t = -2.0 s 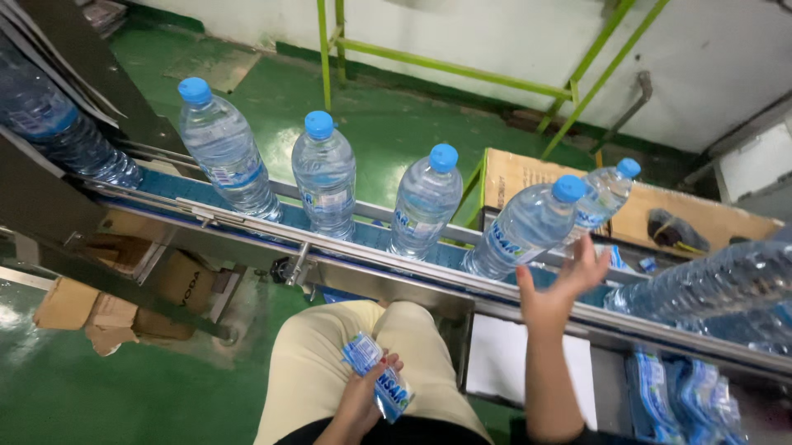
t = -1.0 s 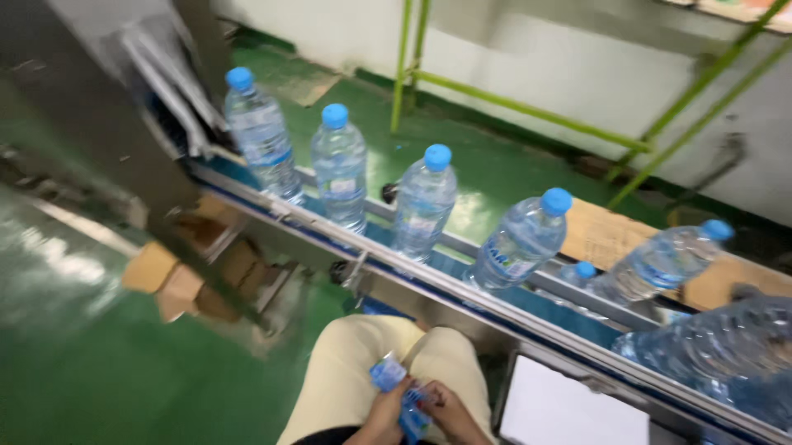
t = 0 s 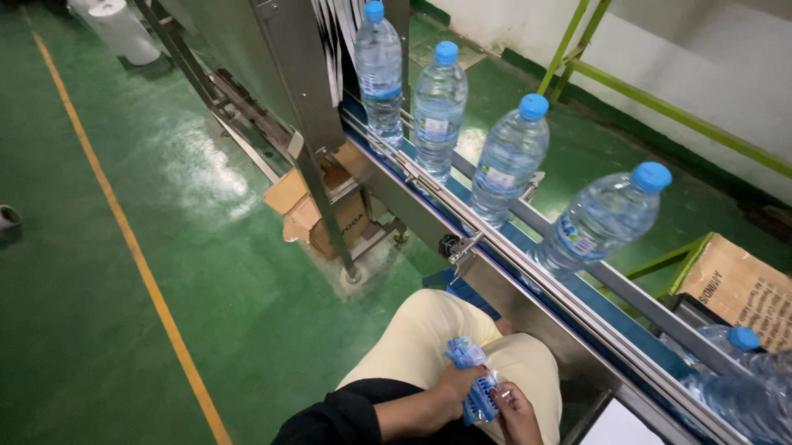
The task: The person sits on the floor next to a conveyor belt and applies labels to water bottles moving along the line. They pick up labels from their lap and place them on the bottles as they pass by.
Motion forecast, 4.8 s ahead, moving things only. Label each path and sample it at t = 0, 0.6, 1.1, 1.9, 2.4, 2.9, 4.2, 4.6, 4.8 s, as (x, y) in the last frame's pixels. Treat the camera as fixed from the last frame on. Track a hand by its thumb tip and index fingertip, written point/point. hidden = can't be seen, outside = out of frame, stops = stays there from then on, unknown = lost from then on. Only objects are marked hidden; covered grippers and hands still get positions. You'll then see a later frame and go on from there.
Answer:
blue label sleeve: hidden (528, 393) outside (777, 263) (647, 259) (552, 176) stops
blue label sleeve: hidden hidden hidden hidden hidden hidden outside outside (747, 270)
right hand: (492, 390)/(493, 390) (544, 397)/(537, 398) outside (691, 269)/(790, 242) (605, 264)/(723, 258) (494, 373)/(530, 358) outside (772, 285)/outside (674, 277)/outside

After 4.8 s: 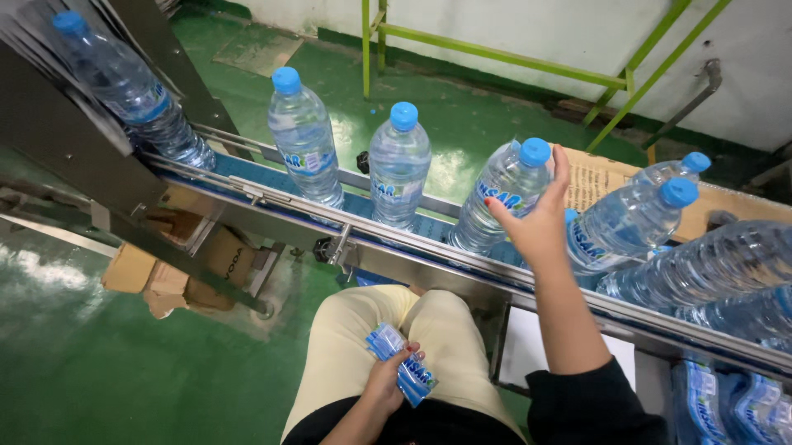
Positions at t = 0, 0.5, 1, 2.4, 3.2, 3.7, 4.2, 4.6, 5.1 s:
blue label sleeve: (505, 192) (276, 141) stops
blue label sleeve: hidden hidden hidden (539, 196) (203, 158) stops
blue label sleeve: hidden hidden hidden hidden hidden (495, 331) (547, 278) (613, 211) (570, 213)
right hand: (491, 202)/(557, 150) (463, 246)/(530, 210) (425, 369)/(425, 363) (538, 196)/(592, 156) (454, 291)/(488, 257) (544, 332)/(520, 329) unknown

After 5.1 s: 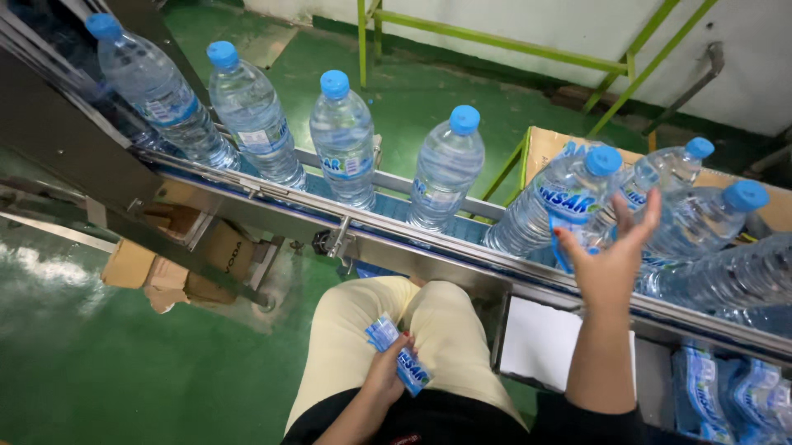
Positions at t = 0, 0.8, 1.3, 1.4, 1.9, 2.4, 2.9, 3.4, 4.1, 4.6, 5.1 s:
stack of blue bottle labels: (397, 355) (415, 338) (383, 349) (384, 350) (375, 350) (387, 342) (387, 344) (382, 343) (383, 344) (409, 352) (403, 351)
blue label sleeve: (569, 201) (507, 162) (455, 170) (449, 175) (403, 188) (290, 141) stops
blue label sleeve: hidden (426, 349) (392, 342) (393, 342) (386, 341) (403, 324) (534, 275) (517, 189) (454, 181) stops
left hand: (408, 334)/(407, 333) (425, 320)/(424, 320) (389, 328)/(389, 329) (387, 327)/(386, 330) (379, 328)/(382, 326) (386, 325)/(391, 325) (387, 325)/(394, 317) (389, 328)/(390, 319) (391, 329)/(392, 325) (415, 336)/(415, 332) (409, 334)/(412, 332)
right hand: (556, 230)/(649, 189) (450, 302)/(456, 271) (451, 167)/(514, 120) (442, 174)/(513, 130) (406, 187)/(473, 131) (409, 325)/(411, 312) (574, 266)/(570, 267) (536, 174)/(586, 149) (470, 238)/(535, 203) (435, 343)/(438, 343) (476, 330)/(473, 332)

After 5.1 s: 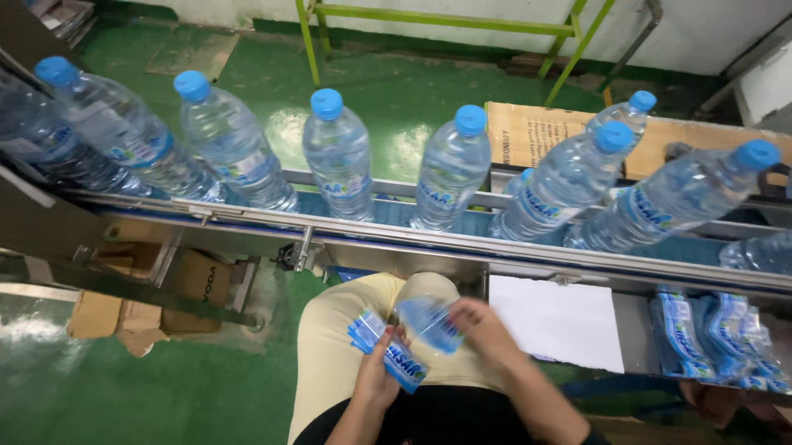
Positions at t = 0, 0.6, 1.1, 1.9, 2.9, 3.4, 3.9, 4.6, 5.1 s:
stack of blue bottle labels: (387, 350) (397, 350) (379, 349) (372, 348) (443, 339) (408, 338) (403, 339) (379, 335) (377, 335)
small bundle of blue labels: (681, 334) (681, 334) (681, 334) (670, 318) (448, 319) (406, 334) (401, 334) (378, 335) (374, 337)
blue label sleeve: hidden hidden hidden hidden hidden hidden hidden (586, 219) (512, 162)
left hand: (391, 332)/(394, 329) (380, 334)/(404, 334) (386, 342)/(389, 324) (370, 340)/(383, 324) (449, 330)/(450, 317) (420, 328)/(422, 327) (421, 332)/(417, 319) (389, 320)/(388, 310) (387, 320)/(389, 314)
right hand: (454, 317)/(452, 319) (428, 323)/(426, 326) (462, 328)/(465, 316) (647, 330)/(693, 330) (464, 340)/(474, 317) (432, 348)/(432, 330) (437, 346)/(445, 340) (618, 216)/(611, 221) (513, 161)/(562, 113)

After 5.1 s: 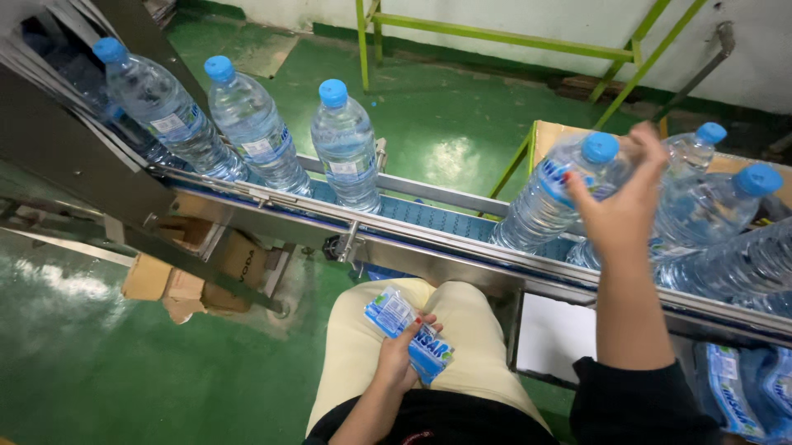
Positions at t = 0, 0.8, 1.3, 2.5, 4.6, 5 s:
stack of blue bottle labels: (408, 334) (403, 334) (423, 344) (410, 346) stops
blue label sleeve: (567, 179) (489, 201) (230, 106) stops
blue label sleeve: hidden hidden (455, 345) (630, 181) (416, 178) (416, 178)
blue label sleeve: hidden hidden hidden hidden (769, 199) (651, 195)
left hand: (420, 321)/(421, 314) (418, 321)/(416, 316) (436, 332)/(436, 327) (422, 327)/(419, 324) stops
right hand: (573, 177)/(632, 134) (483, 215)/(560, 175) (460, 343)/(460, 342) (569, 209)/(678, 174) (741, 184)/(740, 178) (607, 198)/(704, 153)

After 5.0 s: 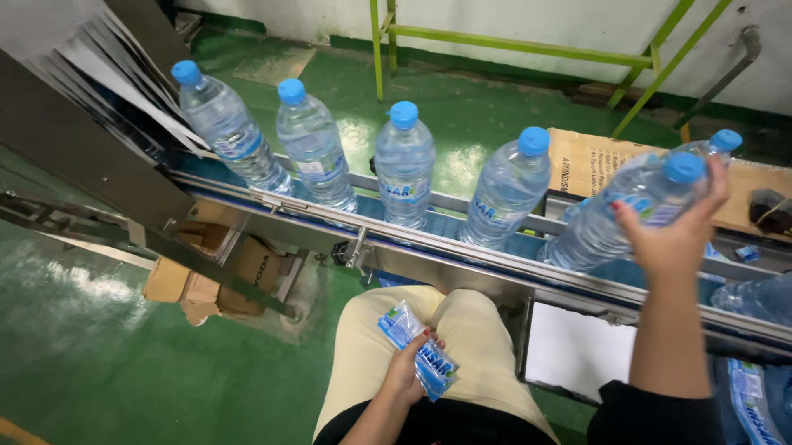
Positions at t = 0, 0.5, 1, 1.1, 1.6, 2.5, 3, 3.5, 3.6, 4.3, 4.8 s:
blue label sleeve: (641, 200) (582, 212) (527, 190) stops
blue label sleeve: hidden hidden hidden hidden hidden hidden (422, 346) (447, 334) (484, 330) (520, 180) (474, 203)
right hand: (617, 206)/(717, 161) (559, 227)/(650, 187) (431, 341)/(439, 316) (425, 345)/(430, 328) (424, 343)/(425, 335) (427, 339)/(431, 340) (427, 338)/(430, 339) (463, 329)/(463, 336) (500, 320)/(495, 322) (521, 181)/(571, 145) (466, 208)/(530, 157)

